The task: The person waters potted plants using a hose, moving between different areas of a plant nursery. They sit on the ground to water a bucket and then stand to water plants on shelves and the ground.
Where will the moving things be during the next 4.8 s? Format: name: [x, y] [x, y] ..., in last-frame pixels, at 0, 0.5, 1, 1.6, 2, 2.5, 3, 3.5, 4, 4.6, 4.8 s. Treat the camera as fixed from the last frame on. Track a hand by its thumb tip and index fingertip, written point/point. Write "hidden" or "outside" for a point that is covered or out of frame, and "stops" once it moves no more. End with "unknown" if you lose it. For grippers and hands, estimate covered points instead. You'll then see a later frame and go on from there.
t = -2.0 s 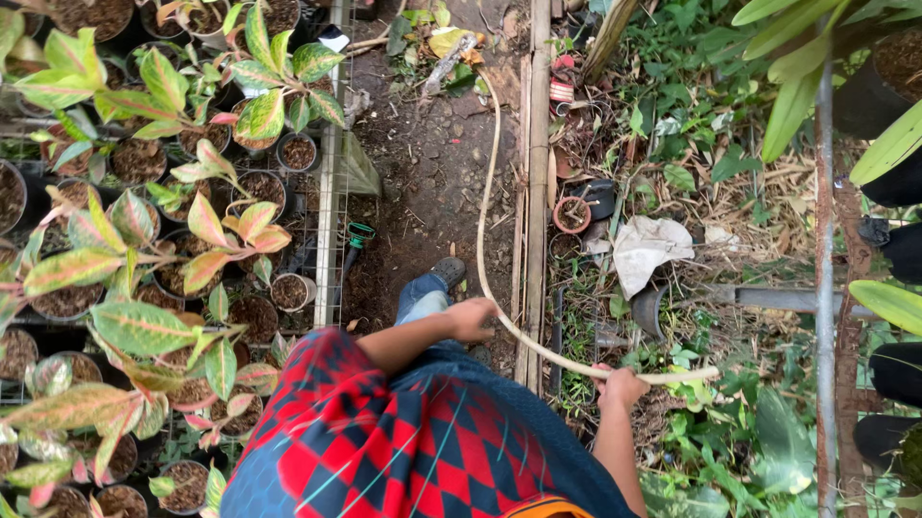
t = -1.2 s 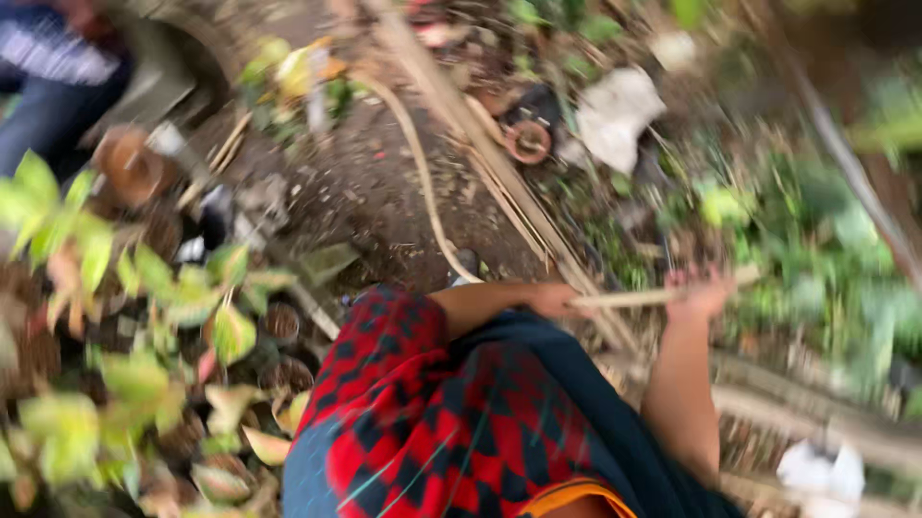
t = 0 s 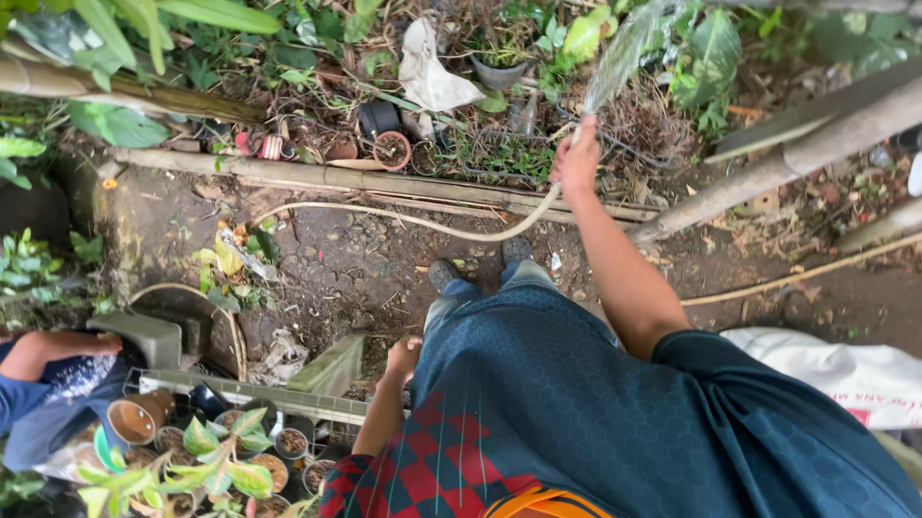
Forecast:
beige garden hose: [468, 235] [420, 227] [346, 265] [312, 268] [327, 273] [327, 267] [319, 269] [317, 272] [315, 269] [358, 272] [364, 264]
left hand: [423, 337]/[424, 334] [414, 288]/[415, 282] [353, 341]/[356, 340] [334, 333]/[337, 331] [337, 335]/[339, 333] [330, 339]/[334, 335] [335, 347]/[336, 344] [331, 345]/[332, 341] [335, 344]/[333, 342] [330, 343]/[331, 340] [333, 335]/[334, 331]
right hand: [595, 119]/[570, 155] [567, 93]/[541, 127] [376, 121]/[389, 161] [346, 137]/[361, 176] [374, 152]/[379, 187] [377, 166]/[384, 196] [356, 158]/[363, 187] [338, 150]/[351, 182] [340, 149]/[353, 182] [428, 154]/[422, 180] [472, 156]/[457, 173]

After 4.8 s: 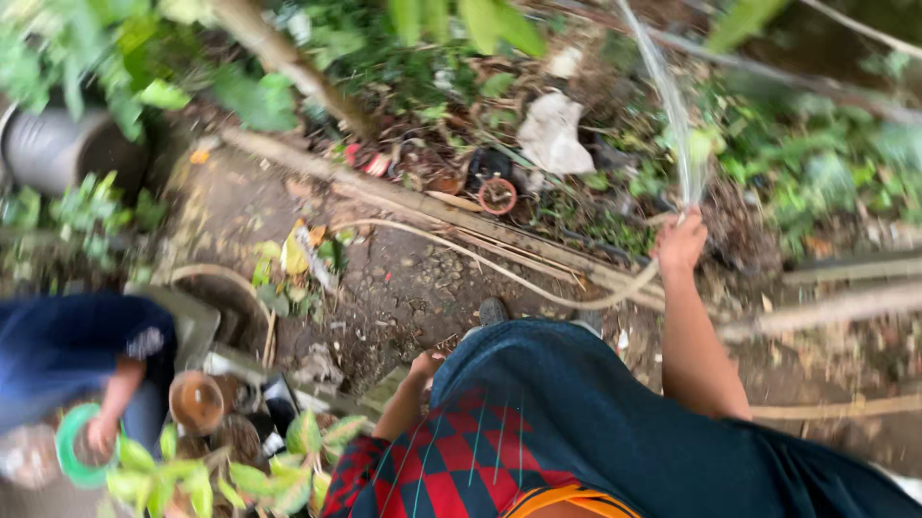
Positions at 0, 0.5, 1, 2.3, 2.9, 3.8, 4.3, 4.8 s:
beige garden hose: [533, 288] [545, 284] [550, 283] [624, 314] [654, 315] [551, 293] [521, 275] [532, 277]
left hand: [451, 357]/[446, 353] [445, 329]/[443, 328] [446, 332]/[447, 331] [540, 322]/[536, 323] [578, 350]/[571, 349] [542, 441]/[544, 446] [634, 438]/[632, 438] [752, 403]/[754, 393]
right hand: [699, 209]/[675, 220] [782, 274]/[746, 281] [783, 270]/[741, 278] [815, 375]/[776, 367] [802, 300]/[761, 311] [615, 152]/[612, 186] [482, 134]/[499, 160] [442, 239]/[461, 225]

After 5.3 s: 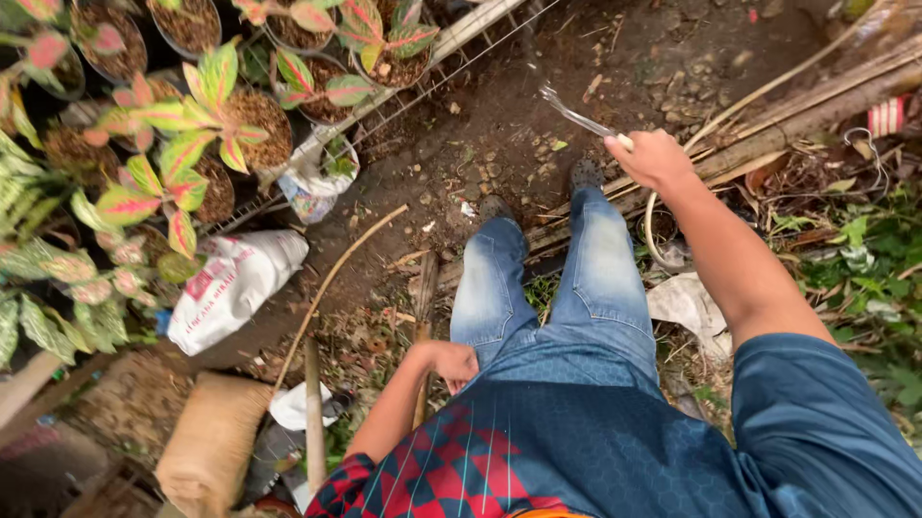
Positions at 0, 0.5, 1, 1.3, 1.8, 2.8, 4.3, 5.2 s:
beige garden hose: [650, 223] [563, 134] [503, 72] [519, 63] [541, 140] [517, 189] [509, 177] hidden
left hand: [476, 381]/[469, 389] [521, 177]/[514, 186] [590, 112]/[582, 92] [622, 120]/[640, 108] [548, 108]/[532, 96] [496, 181]/[494, 178] [510, 162]/[508, 158] [507, 165]/[505, 166]

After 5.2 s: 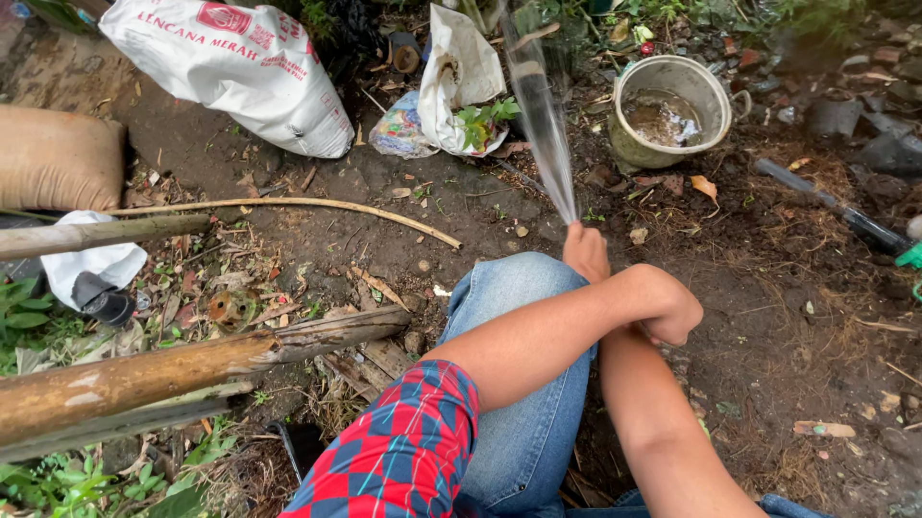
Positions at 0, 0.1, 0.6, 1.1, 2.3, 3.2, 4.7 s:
beige garden hose: hidden hidden hidden hidden [645, 392] [639, 371] [662, 331]
left hand: [661, 337]/[650, 336] [662, 339]/[652, 339] [660, 339]/[657, 337] [662, 335]/[657, 340] [664, 341]/[649, 333] [665, 345]/[638, 331] [673, 360]/[635, 340]
right hand: [579, 221]/[577, 241] [565, 226]/[563, 245] [577, 224]/[576, 243] [541, 240]/[543, 261] [748, 231]/[717, 247] [725, 234]/[696, 249] [769, 250]/[737, 258]

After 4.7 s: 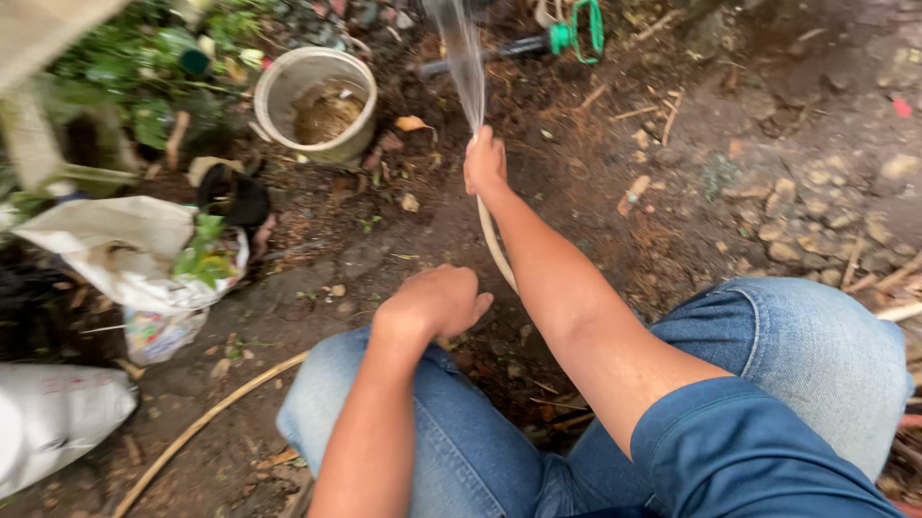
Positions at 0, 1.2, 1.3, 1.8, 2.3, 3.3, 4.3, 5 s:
beige garden hose: [494, 249] [508, 266] [493, 253] [470, 249] [456, 248] [528, 311] stops
left hand: [488, 300]/[456, 312] [490, 305]/[474, 310] [489, 305]/[473, 309] [490, 303]/[471, 307] [484, 305]/[471, 307] [464, 277]/[448, 262] [493, 313]/[482, 315] [493, 316]/[477, 319]
right hand: [484, 128]/[475, 152] [504, 120]/[491, 149] [485, 129]/[474, 157] [429, 163]/[428, 192] [420, 176]/[421, 197] [415, 185]/[416, 207] [468, 136]/[462, 164] [459, 148]/[454, 173]

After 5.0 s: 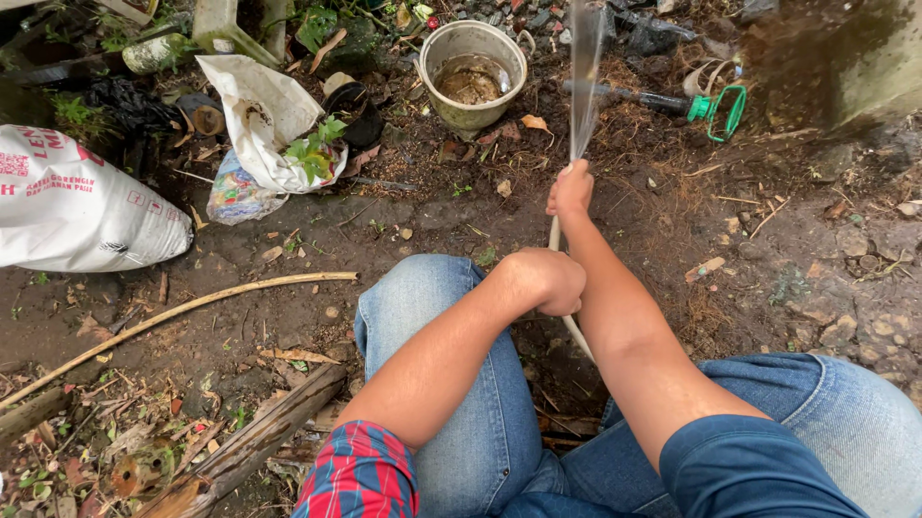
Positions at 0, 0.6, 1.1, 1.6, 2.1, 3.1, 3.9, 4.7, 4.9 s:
beige garden hose: [575, 332] [572, 332] [570, 331] [521, 253] [584, 344] hidden [566, 303] [556, 279] [561, 284]
left hand: [566, 305]/[547, 303] [560, 302]/[549, 300] [567, 303]/[550, 304] [561, 306]/[550, 304] [571, 311]/[565, 308] [566, 313]/[568, 312] [500, 172]/[496, 170] [529, 190]/[524, 194] [526, 189]/[521, 194]
right hand: [578, 163]/[562, 182] [486, 198]/[482, 222] [557, 168]/[543, 190] [523, 182]/[514, 206] [556, 167]/[545, 190] [459, 229]/[467, 239] [567, 153]/[550, 185] [561, 160]/[547, 188] [587, 163]/[567, 188]

